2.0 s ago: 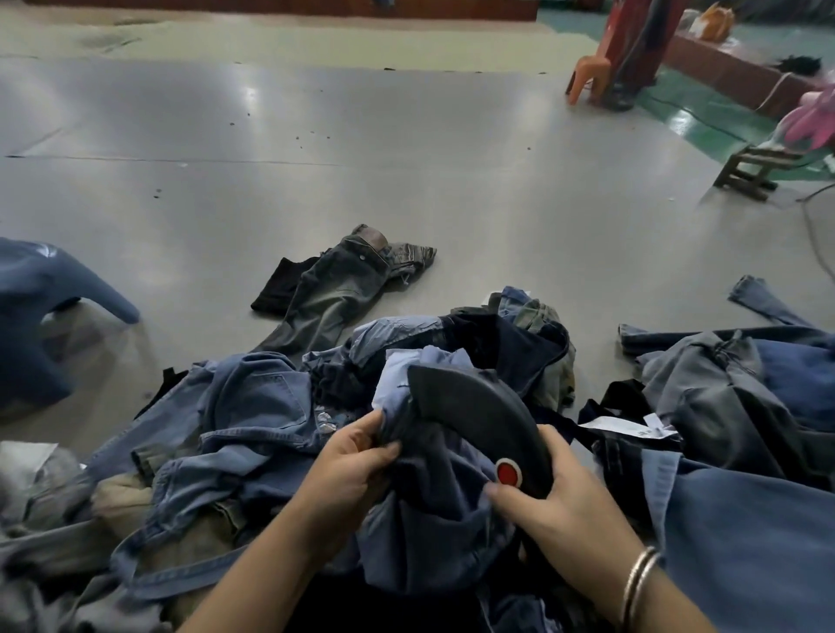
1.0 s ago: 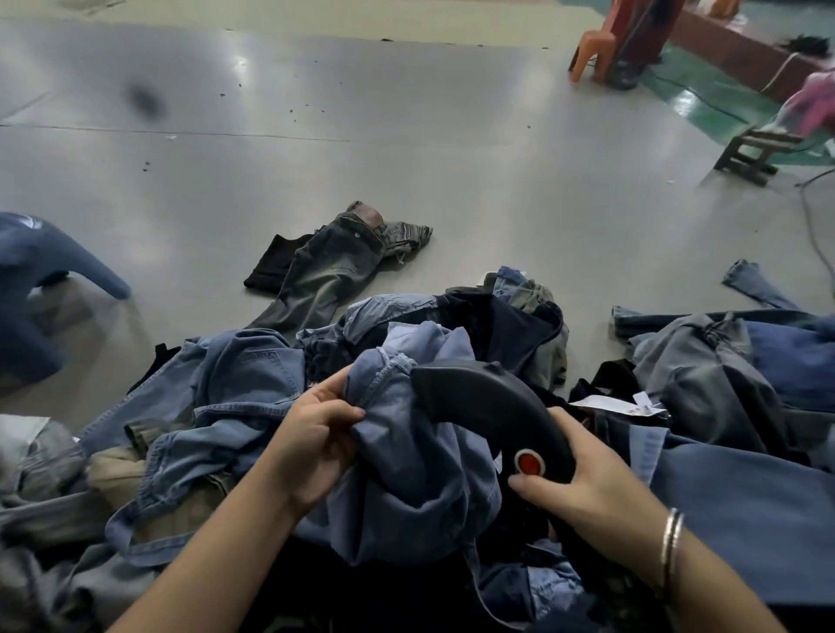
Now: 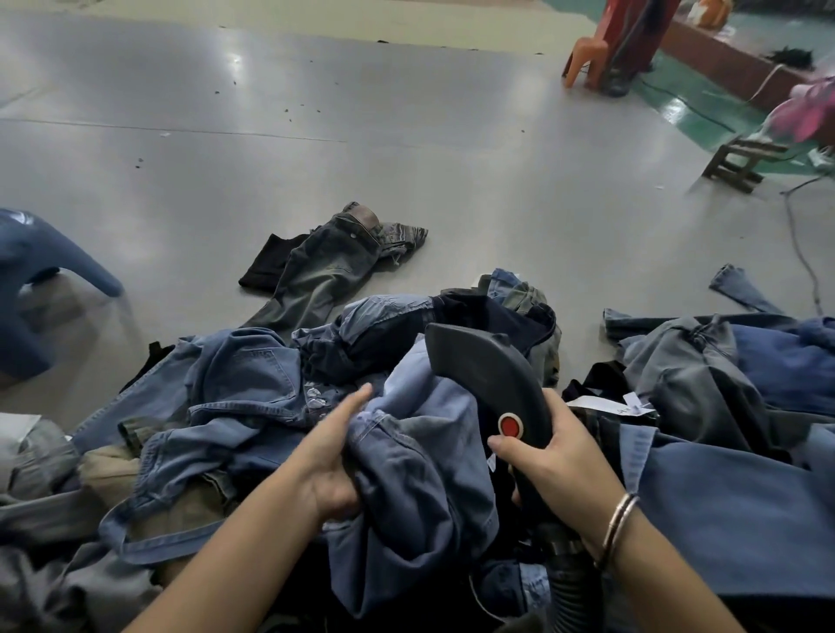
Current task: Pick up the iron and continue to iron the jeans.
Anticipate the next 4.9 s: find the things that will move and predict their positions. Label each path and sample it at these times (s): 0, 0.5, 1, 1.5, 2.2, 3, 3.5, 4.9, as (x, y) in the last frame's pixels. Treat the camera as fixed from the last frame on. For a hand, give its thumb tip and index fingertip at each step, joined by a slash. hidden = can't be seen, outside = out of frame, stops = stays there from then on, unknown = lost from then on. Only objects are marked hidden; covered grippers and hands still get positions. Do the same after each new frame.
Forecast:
black handheld iron with red button and hose: (504, 388) (480, 431) (492, 368) (563, 336) (598, 323) (570, 362) (599, 386) (547, 381)
light blue jeans: (415, 470) (406, 463) (415, 442) (459, 454) (433, 438) (464, 464) (415, 445) (432, 470)
left hand: (384, 392)/(418, 425) (390, 431)/(398, 368) (473, 503)/(473, 412) (427, 390)/(440, 427) (349, 335)/(367, 365) (386, 371)/(418, 384) (330, 330)/(368, 349) (379, 363)/(409, 365)
right hand: (486, 430)/(501, 412) (476, 500)/(484, 456) (467, 413)/(487, 383) (534, 418)/(535, 388) (552, 395)/(560, 362) (523, 431)/(551, 384) (557, 509)/(577, 402) (526, 454)/(535, 404)

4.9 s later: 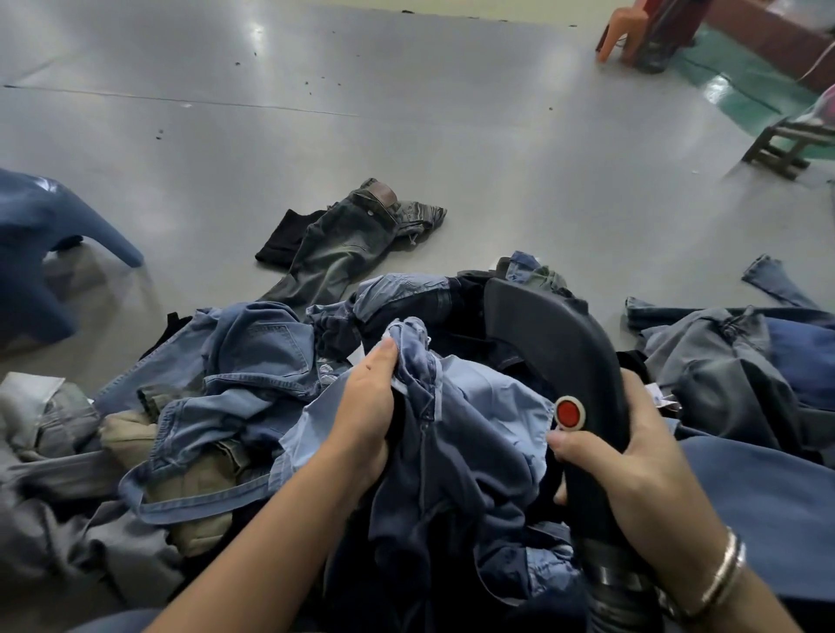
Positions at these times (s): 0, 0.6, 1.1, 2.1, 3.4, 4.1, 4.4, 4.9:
black handheld iron with red button and hose: (571, 363) (549, 384) (572, 377) (544, 386) (538, 385) (500, 398) (485, 400) (508, 382)
light blue jeans: (444, 450) (438, 467) (436, 470) (439, 515) (423, 434) (414, 444) (419, 461) (425, 464)
left hand: (394, 340)/(424, 343) (419, 404)/(430, 351) (446, 406)/(412, 332) (430, 500)/(436, 476) (432, 405)/(413, 382) (420, 396)/(417, 382) (431, 419)/(441, 396) (433, 417)/(447, 390)
right hand: (545, 438)/(558, 386) (535, 465)/(540, 399) (545, 448)/(568, 406) (517, 433)/(534, 399) (511, 432)/(525, 399) (489, 442)/(495, 402) (475, 439)/(481, 410) (494, 420)/(507, 395)

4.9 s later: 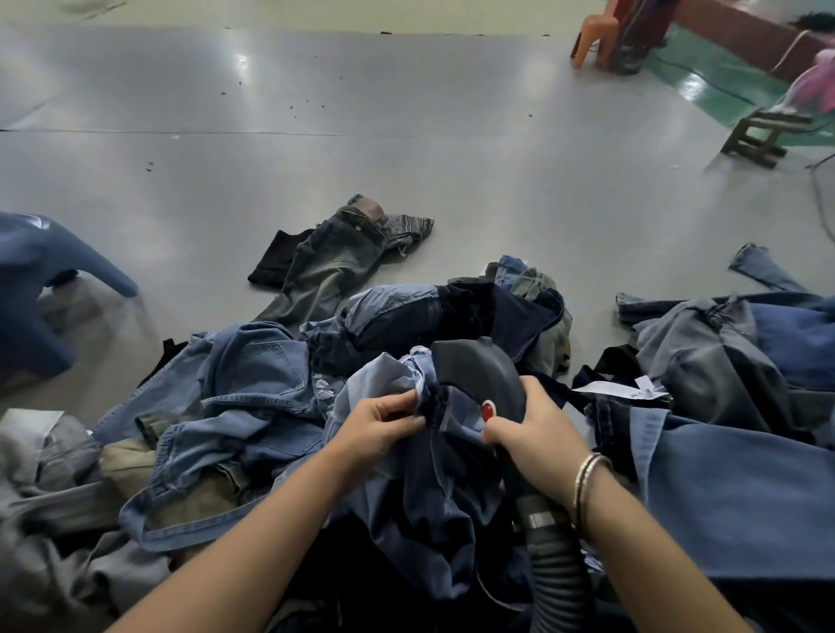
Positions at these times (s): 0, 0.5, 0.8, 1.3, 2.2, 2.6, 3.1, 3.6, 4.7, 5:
black handheld iron with red button and hose: (489, 381) (491, 404) (495, 388) (465, 399) (466, 410) (487, 396) (505, 378) (517, 366) (473, 412) (482, 418)
light blue jeans: (417, 470) (412, 466) (418, 467) (409, 471) (408, 482) (415, 483) (426, 489) (416, 481) (396, 514) (400, 508)
left hand: (423, 423)/(435, 395) (409, 386)/(420, 367) (421, 394)/(433, 376) (413, 391)/(421, 372) (419, 393)/(429, 373) (392, 472)/(385, 484) (427, 424)/(410, 425) (383, 385)/(393, 394) (303, 475)/(316, 452) (366, 444)/(358, 426)
right hand: (478, 420)/(489, 394) (481, 453)/(489, 420) (482, 426)/(494, 401) (458, 432)/(470, 408) (457, 451)/(467, 423) (474, 429)/(487, 411) (487, 413)/(499, 392) (491, 427)/(505, 378) (466, 463)/(471, 426) (473, 464)/(479, 433)

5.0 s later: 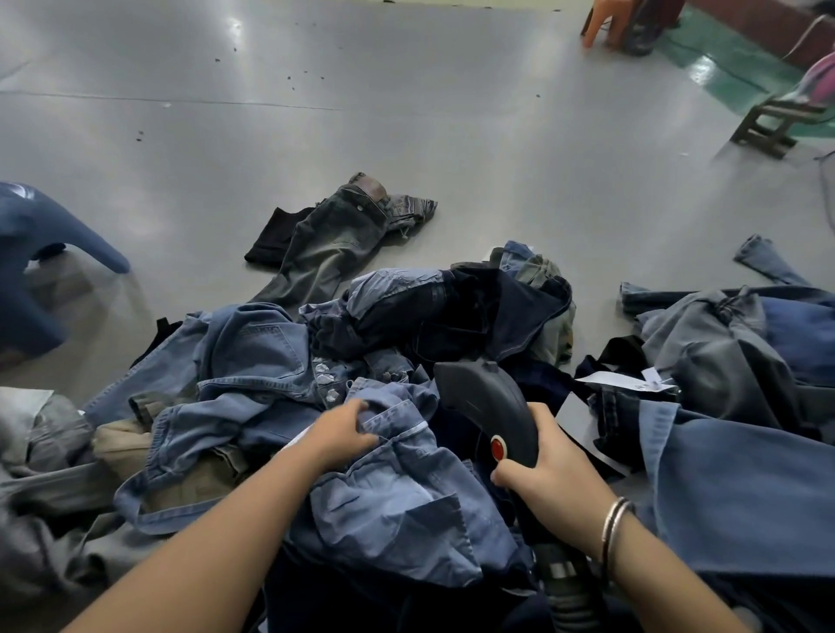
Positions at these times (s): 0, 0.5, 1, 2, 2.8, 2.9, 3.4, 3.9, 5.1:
black handheld iron with red button and hose: (498, 411) (518, 404) (488, 395) (494, 419) (485, 420) (494, 384) (506, 342) (488, 348) (542, 353)
light blue jeans: (404, 496) (412, 516) (411, 524) (394, 508) (406, 515) (411, 507) (410, 515) (411, 510) (412, 406)
left hand: (371, 431)/(362, 413) (399, 461)/(406, 456) (393, 473)/(419, 457) (355, 438)/(392, 410) (370, 438)/(404, 426) (382, 437)/(419, 420) (457, 392)/(499, 432) (415, 494)/(391, 489) (364, 371)/(355, 369)
right hand: (488, 458)/(495, 427) (507, 453)/(515, 416) (479, 447)/(483, 410) (499, 493)/(489, 432) (493, 487)/(481, 429) (488, 449)/(489, 392) (482, 379)/(502, 352) (473, 382)/(484, 353) (519, 405)/(536, 365)

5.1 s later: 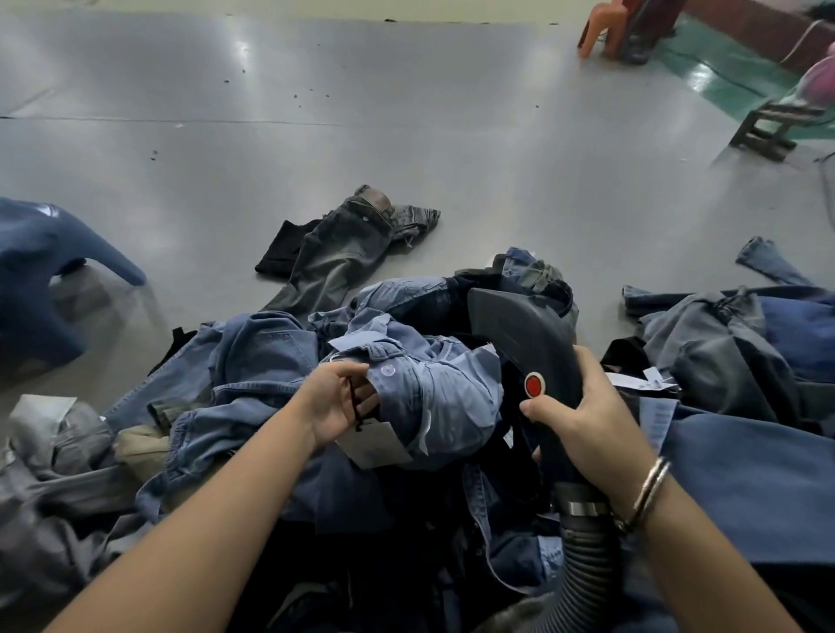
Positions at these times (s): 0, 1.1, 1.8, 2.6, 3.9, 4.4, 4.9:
black handheld iron with red button and hose: (538, 348) (532, 377) (550, 359) (514, 377) (533, 360) (486, 393) (465, 361)
light blue jeans: (417, 405) (393, 403) (400, 409) (391, 409) (380, 397) (359, 402) (391, 407)
left hand: (371, 372)/(363, 370) (388, 421)/(391, 414) (371, 408)/(351, 427) (372, 411)/(339, 427) (300, 342)/(312, 332) (260, 331)/(354, 324) (344, 333)/(434, 347)
right hand: (518, 399)/(532, 360) (516, 421)/(527, 387) (524, 410)/(540, 372) (498, 428)/(506, 386) (513, 409)/(530, 372) (479, 466)/(470, 394) (452, 414)/(455, 377)

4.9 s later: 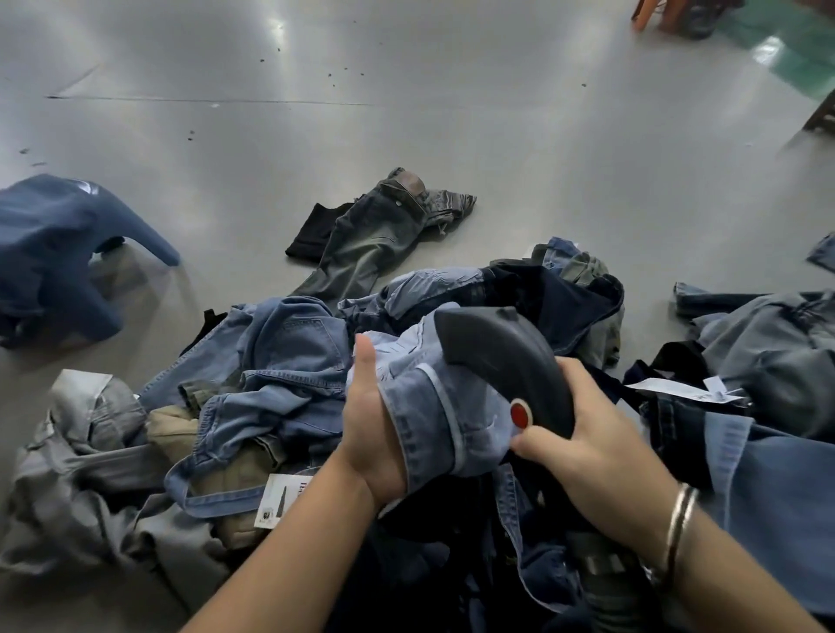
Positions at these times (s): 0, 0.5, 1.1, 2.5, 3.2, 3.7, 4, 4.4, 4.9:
black handheld iron with red button and hose: (522, 368) (498, 375) (573, 377) (511, 439) (504, 401) (553, 395) (568, 382) (667, 347) (598, 392)
light blue jeans: (431, 411) (426, 413) (409, 419) (396, 415) (386, 416) (408, 412) (409, 417) (452, 356) (444, 385)
left hand: (383, 328)/(479, 347) (368, 330)/(456, 337) (398, 417)/(372, 396) (433, 374)/(464, 387) (456, 383)/(473, 390) (452, 492)/(426, 441) (406, 439)/(409, 420) (369, 354)/(379, 335) (444, 453)/(449, 481)
right hand: (504, 428)/(511, 387) (483, 419)/(493, 389) (553, 414)/(569, 389) (503, 482)/(513, 455) (493, 430)/(505, 410) (531, 426)/(549, 405) (543, 422)/(558, 394) (636, 412)/(650, 363) (575, 439)/(593, 406)

